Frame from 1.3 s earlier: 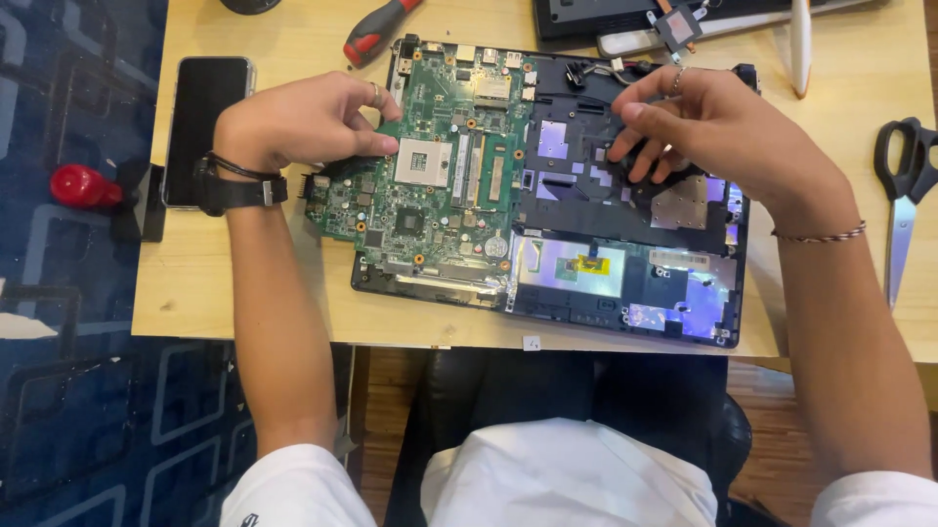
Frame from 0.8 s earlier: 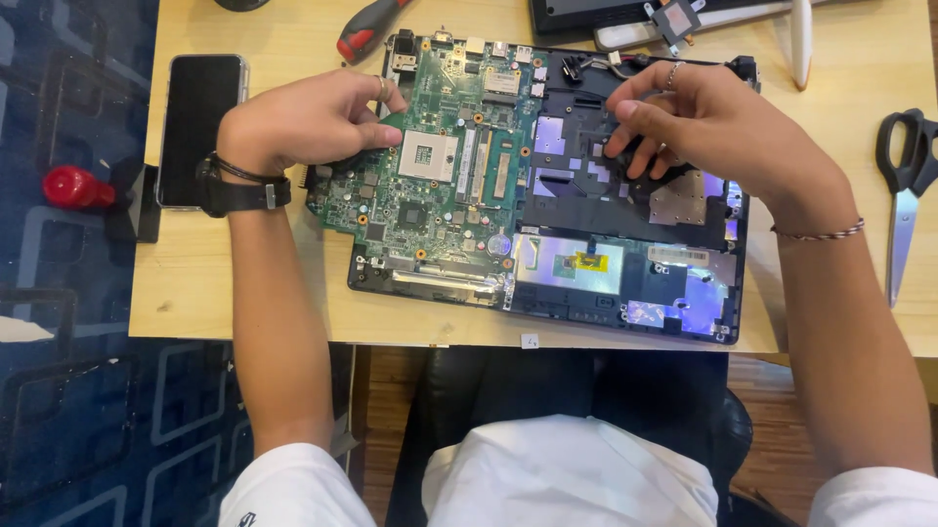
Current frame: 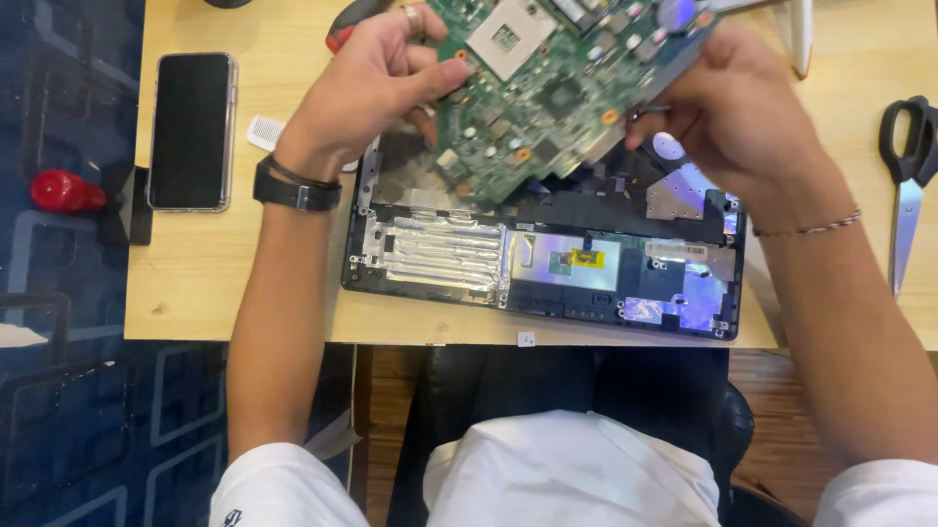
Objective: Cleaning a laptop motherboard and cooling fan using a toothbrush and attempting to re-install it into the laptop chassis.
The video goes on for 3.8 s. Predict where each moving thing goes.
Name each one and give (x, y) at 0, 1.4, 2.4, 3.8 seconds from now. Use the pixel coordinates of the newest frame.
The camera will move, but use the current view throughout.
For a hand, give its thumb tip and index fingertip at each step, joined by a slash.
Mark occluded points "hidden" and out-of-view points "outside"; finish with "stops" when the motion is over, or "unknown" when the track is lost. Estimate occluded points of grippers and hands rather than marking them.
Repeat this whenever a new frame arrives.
green laptop motherboard: (545, 66) (567, 111) (566, 120) (510, 165)
left hand: (466, 72)/(444, 47) (461, 41)/(446, 40) (452, 54)/(454, 32) (407, 57)/(424, 43)
right hand: (637, 99)/(622, 84) (670, 68)/(681, 70) (648, 77)/(685, 57) (613, 113)/(658, 161)

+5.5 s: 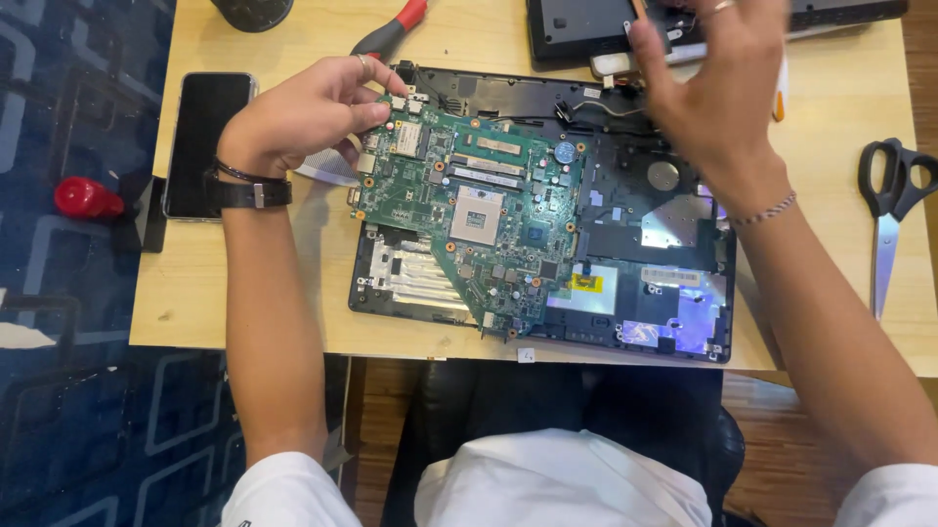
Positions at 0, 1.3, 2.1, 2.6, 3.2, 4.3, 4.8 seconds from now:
green laptop motherboard: (478, 202) (541, 131) (440, 195) (440, 184) (433, 185) (433, 193) (436, 204)
black cooling fan with copper heat pipe: (663, 15) outside stops
left hand: (385, 108)/(402, 100) (378, 181)/(374, 129) (386, 290)/(345, 256) (389, 277)/(353, 253) (369, 275)/(345, 253) (370, 279)/(336, 268) (360, 294)/(347, 274)
right hand: (637, 16)/outside (688, 27)/(642, 28) (457, 106)/(457, 76) (457, 92)/(459, 66) (462, 77)/(456, 65) (472, 79)/(462, 79) (479, 94)/(478, 95)

